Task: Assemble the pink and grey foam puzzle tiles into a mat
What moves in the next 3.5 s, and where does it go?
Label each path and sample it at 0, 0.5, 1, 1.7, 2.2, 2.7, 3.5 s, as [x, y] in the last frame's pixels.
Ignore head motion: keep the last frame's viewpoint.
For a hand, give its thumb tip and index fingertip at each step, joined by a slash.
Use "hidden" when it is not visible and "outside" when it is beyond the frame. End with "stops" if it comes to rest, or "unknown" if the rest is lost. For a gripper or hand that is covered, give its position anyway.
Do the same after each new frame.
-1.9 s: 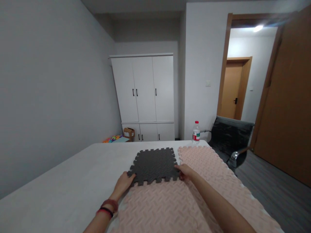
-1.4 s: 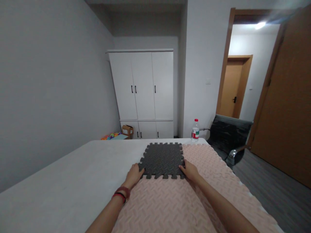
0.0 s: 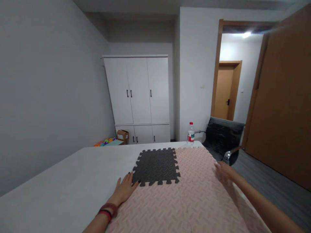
left hand: [139, 182]/[133, 173] [148, 180]/[144, 169] [168, 172]/[168, 162] [177, 182]/[175, 168] [178, 158]/[177, 153] [178, 155]/[176, 151] [162, 181]/[160, 168]
right hand: [216, 164]/[214, 163] [218, 172]/[220, 169] stops

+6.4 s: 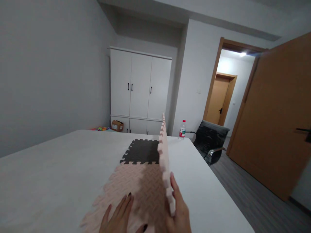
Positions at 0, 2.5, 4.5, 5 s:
grey foam puzzle tile: [143, 151] [143, 151] [146, 150] [141, 135]
pink foam puzzle tile: [166, 175] hidden [145, 186] [145, 186]
pink foam puzzle tile: [163, 135] [138, 193] hidden hidden
left hand: [142, 224]/[134, 199] outside/[166, 206] unknown

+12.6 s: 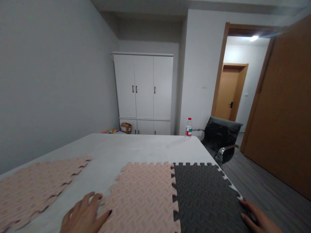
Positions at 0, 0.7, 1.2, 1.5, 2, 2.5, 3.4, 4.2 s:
pink foam puzzle tile: [39, 184] [39, 184] [39, 184] [39, 184] [21, 193] [103, 172] [190, 150] [190, 150]
left hand: [108, 208]/[104, 198] [177, 223]/[177, 205] [175, 218]/[174, 207] [173, 224]/[176, 214] [29, 212]/[12, 225] unknown

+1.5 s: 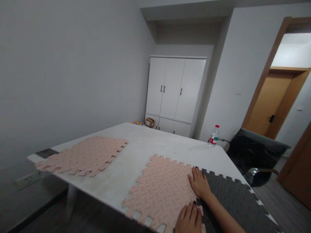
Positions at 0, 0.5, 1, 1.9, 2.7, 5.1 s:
pink foam puzzle tile: [83, 159] [83, 159] [83, 159] [83, 159] [83, 159] [148, 125]
pink foam puzzle tile: [90, 153] [91, 153] [138, 155] [216, 158] stops
left hand: [199, 221]/[201, 214] [100, 167]/[91, 172] unknown
right hand: [189, 176]/[194, 169] [207, 177]/[209, 165] [240, 170]/[236, 167] [243, 177]/[244, 178] [243, 174]/[242, 174] [208, 151]/[208, 150]

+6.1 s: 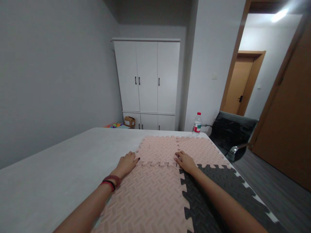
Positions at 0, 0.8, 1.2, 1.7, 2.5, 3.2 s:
left hand: [138, 158]/[135, 158] [138, 159]/[139, 153] [141, 160]/[139, 153] [141, 160]/[139, 152] [156, 158]/[152, 147] [170, 157]/[170, 149]
right hand: [176, 158]/[175, 155] [175, 158]/[177, 151] [177, 157]/[177, 151] [220, 157]/[224, 155] [219, 156]/[222, 153] [219, 156]/[222, 152]

